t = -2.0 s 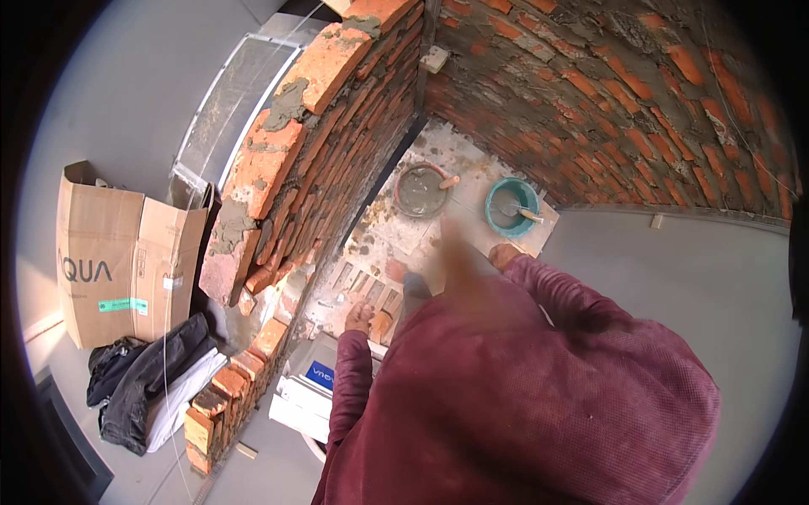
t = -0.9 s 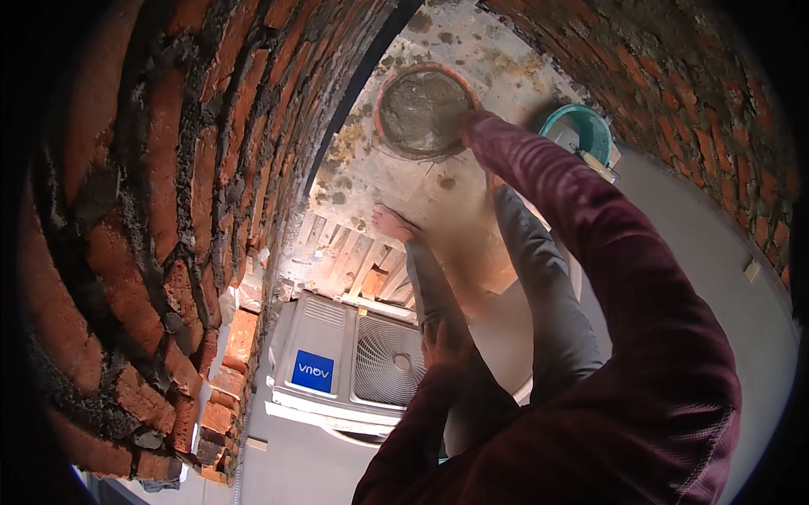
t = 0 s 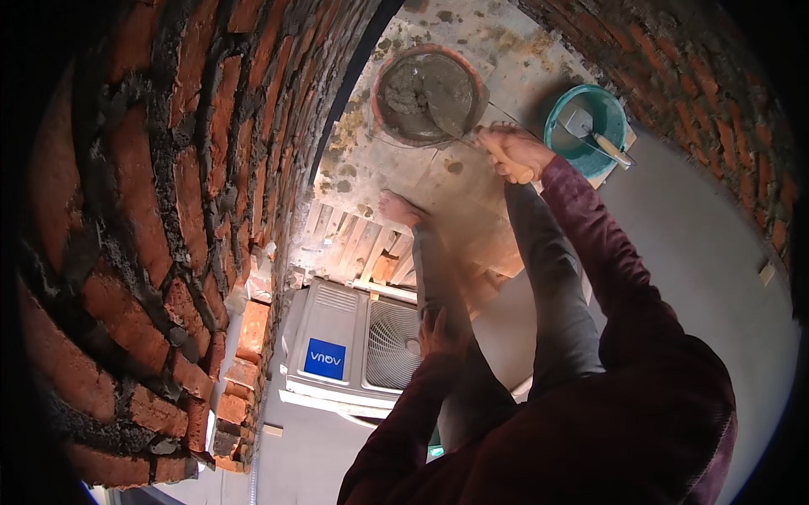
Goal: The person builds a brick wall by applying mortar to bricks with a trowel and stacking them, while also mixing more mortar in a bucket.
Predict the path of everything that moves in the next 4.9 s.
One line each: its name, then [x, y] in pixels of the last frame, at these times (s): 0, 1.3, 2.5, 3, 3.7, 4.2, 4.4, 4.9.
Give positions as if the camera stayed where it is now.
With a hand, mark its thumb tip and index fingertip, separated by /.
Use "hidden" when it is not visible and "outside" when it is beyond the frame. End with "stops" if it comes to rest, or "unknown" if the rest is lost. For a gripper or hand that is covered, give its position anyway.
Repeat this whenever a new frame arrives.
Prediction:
pointed masonry trowel with wooden handle: [455, 130] [454, 126] [442, 120] [436, 109] [438, 122] [439, 108] [430, 115] outside
left hand: [469, 332]/[442, 309] [460, 331]/[436, 308] [461, 335]/[437, 311] [465, 333]/[440, 310] [459, 334]/[435, 311] [452, 337]/[430, 313] [437, 332]/[412, 305] [398, 312]/[377, 285]
right hand: [480, 129]/[476, 143] [471, 132]/[463, 143] [447, 136]/[446, 136] [449, 147]/[449, 132] [446, 161]/[450, 150] [428, 140]/[435, 128] [433, 157]/[440, 144] [486, 443]/[507, 406]

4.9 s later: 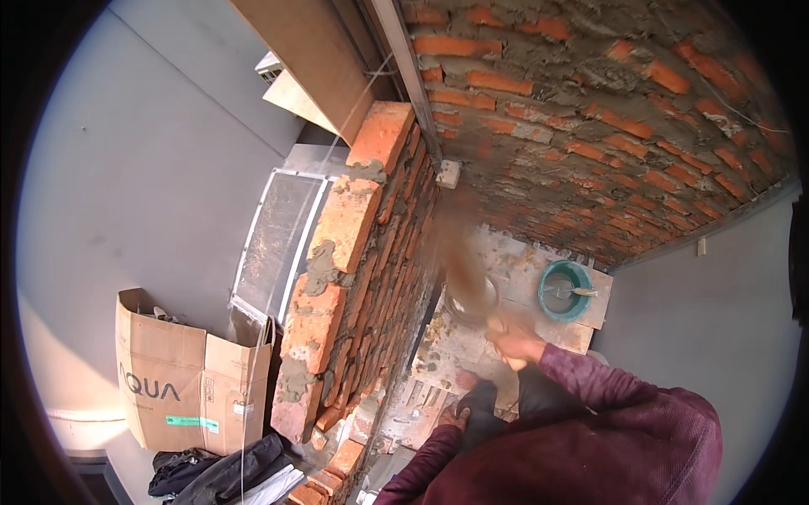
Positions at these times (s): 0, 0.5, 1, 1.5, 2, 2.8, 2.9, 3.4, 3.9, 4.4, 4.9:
pointed masonry trowel with wooden handle: [480, 309] [374, 143] [418, 148] [484, 289] [474, 313] [489, 326] [491, 324] [484, 325] [479, 325] [388, 134] [405, 156]
red mortar bucket: [470, 298] [470, 298] [470, 298] [470, 298] [470, 298] [482, 301] [484, 300] [476, 313] [473, 321] stops
left hand: [468, 410]/[455, 403] [447, 456]/[438, 451] [452, 440]/[448, 436] [481, 445]/[471, 442] [437, 321]/[435, 322] [472, 330]/[474, 332] [474, 330]/[475, 332] [451, 345]/[455, 346] [442, 431]/[444, 430] [449, 454]/[450, 450] [439, 449]/[439, 445]
right hand: [488, 337]/[492, 329] [389, 156]/[383, 164] [431, 162]/[446, 169] [508, 301]/[509, 292] [492, 317]/[488, 311] [498, 338]/[497, 335] [505, 338]/[499, 335] [510, 337]/[503, 329] [497, 353]/[494, 346] [396, 150]/[386, 152] [425, 179]/[440, 184]

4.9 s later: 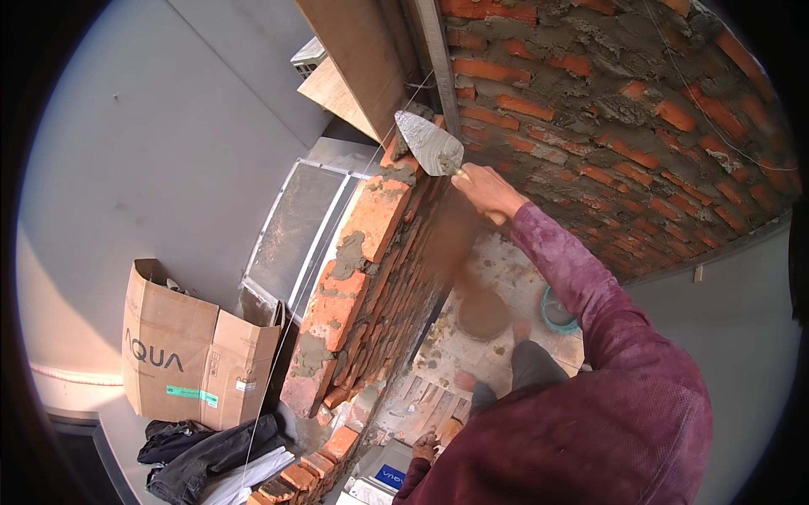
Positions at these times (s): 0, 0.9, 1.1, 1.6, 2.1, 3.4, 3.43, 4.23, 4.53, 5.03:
pointed masonry trowel with wooden handle: [440, 154] [448, 186] [453, 141] [428, 148] [456, 177] [427, 153] [426, 154] [457, 162] [432, 221] [506, 294]
left hand: [433, 435]/[434, 432] [452, 412]/[454, 409] [431, 401]/[433, 400] [428, 406]/[431, 406] [403, 426]/[404, 425] [414, 402]/[416, 400] [415, 401]/[417, 398] [455, 419]/[458, 416] [502, 436]/[501, 432] [557, 419]/[529, 424]
right hand: [457, 178]/[470, 185] [463, 206]/[470, 214] [478, 154]/[489, 166] [444, 138]/[461, 149] [475, 185]/[470, 201] [442, 144]/[456, 158] [442, 141]/[457, 156] [469, 173]/[470, 189] [455, 243]/[459, 255] [526, 295]/[526, 289]

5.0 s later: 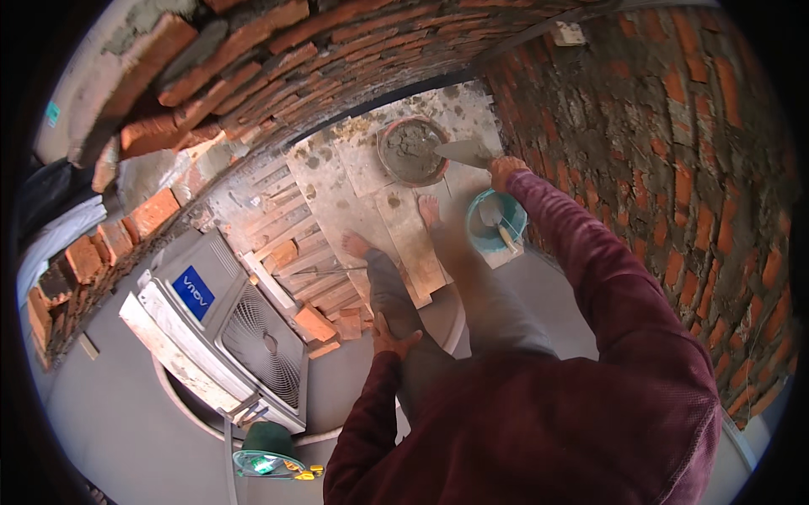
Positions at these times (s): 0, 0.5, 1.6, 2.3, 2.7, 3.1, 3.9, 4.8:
pointed masonry trowel with wooden handle: [471, 154] [423, 161] [540, 185] hidden outside [573, 116] [437, 104] [443, 160]
red mortar bucket: [413, 151] [413, 151] [413, 151] [413, 151] [413, 151] [413, 151] [384, 181] [389, 175]
left hand: [419, 335]/[381, 315] [416, 328]/[397, 317] [396, 309]/[377, 292] [369, 300]/[356, 293] [388, 307]/[375, 299] [373, 260]/[371, 257] [350, 218]/[352, 221] [362, 203]/[363, 208]
right hand: [494, 176]/[495, 170] [432, 172]/[436, 169] [561, 219]/[555, 208] [699, 44]/[699, 30] [693, 51]/[686, 48] [594, 154]/[594, 158] [450, 123]/[455, 120] [452, 187]/[453, 180]

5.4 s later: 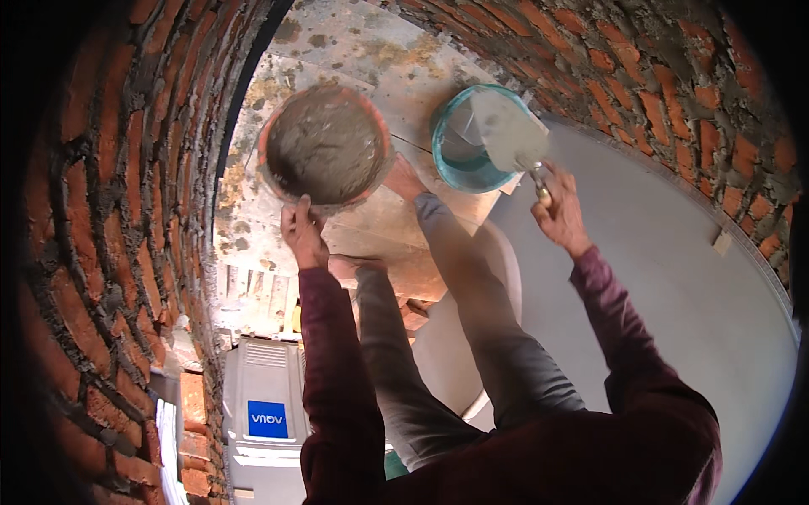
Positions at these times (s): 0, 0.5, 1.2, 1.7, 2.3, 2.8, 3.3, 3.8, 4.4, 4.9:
pointed masonry trowel with wooden handle: [514, 143] [479, 167] [301, 315] [279, 292] [280, 281] [392, 253] [479, 128] [385, 90] [356, 143] [334, 75]
red mortar bucket: [325, 148] [307, 147] [307, 147] [307, 147] [307, 147] [307, 147] [307, 147] [326, 140] [319, 140] [321, 130]
teal water bucket: [479, 139] [485, 169] [366, 244] [362, 246] [359, 244] [412, 211] [472, 139] [437, 148] stops
left hand: [303, 197]/[300, 217] [366, 237]/[378, 228] [374, 319]/[395, 302] [368, 317]/[389, 296] [366, 312]/[385, 291] [395, 285]/[415, 273] [268, 188]/[264, 187] [304, 166]/[298, 159] [300, 173]/[302, 162] [297, 150]/[302, 143]
right hand: [539, 195]/[538, 182] [524, 234]/[521, 222] [395, 345]/[382, 320] [372, 320]/[349, 289] [370, 310]/[352, 283] [477, 300]/[468, 276] [518, 180]/[518, 167] [450, 116]/[438, 98] [391, 167]/[384, 153] [381, 81]/[354, 69]

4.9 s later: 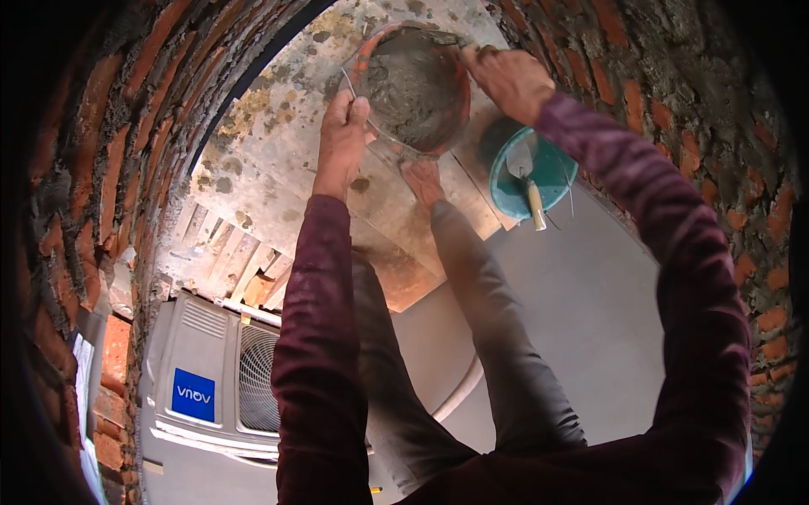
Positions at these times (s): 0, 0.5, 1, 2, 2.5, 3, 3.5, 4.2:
pointed masonry trowel with wooden handle: [445, 45] [461, 50] [431, 126] [436, 125] [450, 109] [419, 157] [464, 145] [421, 170]
red mortar bucket: [411, 91] [414, 95] [403, 99] [415, 99] [406, 111] [391, 121] [398, 142] [402, 146]
left hand: [360, 100]/[364, 96] [378, 107]/[378, 99] [359, 119]/[363, 113] [363, 131]/[370, 132] [353, 134]/[359, 129] [342, 164]/[350, 163] [380, 211]/[381, 203] [345, 163]/[345, 147]
right hand: [488, 77]/[470, 51] [512, 95]/[502, 79] [455, 154]/[453, 141] [472, 152]/[464, 133] [486, 137]/[478, 130] [449, 205]/[443, 190] [467, 196]/[482, 174] [414, 208]/[422, 193]

